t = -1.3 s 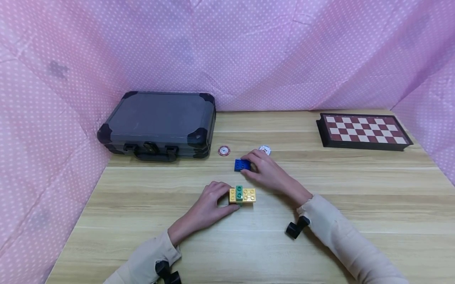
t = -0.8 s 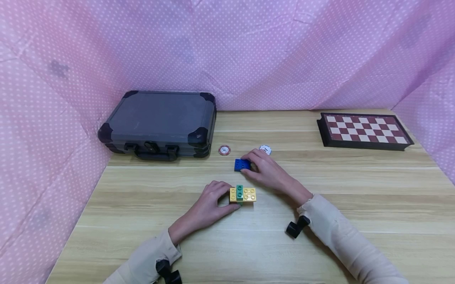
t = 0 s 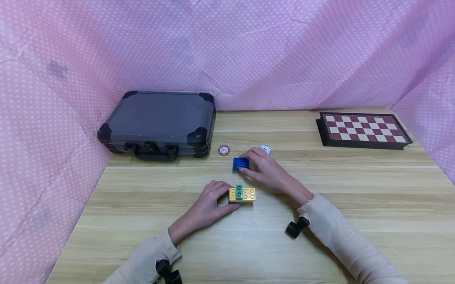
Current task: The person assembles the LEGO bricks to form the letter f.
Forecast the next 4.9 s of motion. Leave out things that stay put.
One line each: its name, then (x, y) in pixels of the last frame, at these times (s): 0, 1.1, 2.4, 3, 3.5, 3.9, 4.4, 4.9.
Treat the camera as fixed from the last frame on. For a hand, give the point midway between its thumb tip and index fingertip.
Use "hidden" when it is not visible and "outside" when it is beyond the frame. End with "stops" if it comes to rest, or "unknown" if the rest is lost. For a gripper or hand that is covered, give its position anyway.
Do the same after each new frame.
blue curved LEGO brick: (241, 164) (242, 165) (246, 178) (246, 184) (246, 187) stops
right hand: (239, 165) (240, 166) (245, 180) (246, 186) (246, 189) stops

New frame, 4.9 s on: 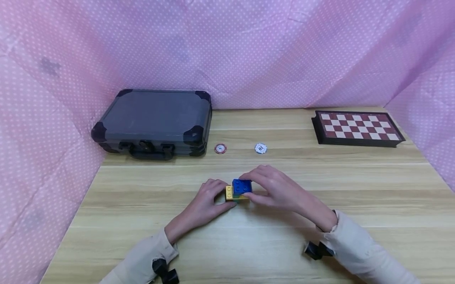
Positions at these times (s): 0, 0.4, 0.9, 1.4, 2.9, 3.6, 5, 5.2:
blue curved LEGO brick: (242, 187) (243, 187) (243, 188) (243, 188) (243, 188) (243, 186) (243, 168) (242, 167)
yellow and green LEGO assembly: (235, 196) (235, 196) (235, 196) (235, 196) (237, 198) (237, 196) (238, 183) (238, 181)
left hand: (233, 199) (233, 198) (233, 199) (233, 199) (233, 199) (228, 194) (229, 181) (229, 180)
right hand: (241, 189) (240, 189) (239, 191) (239, 192) (249, 196) (249, 196) (246, 183) (246, 183)

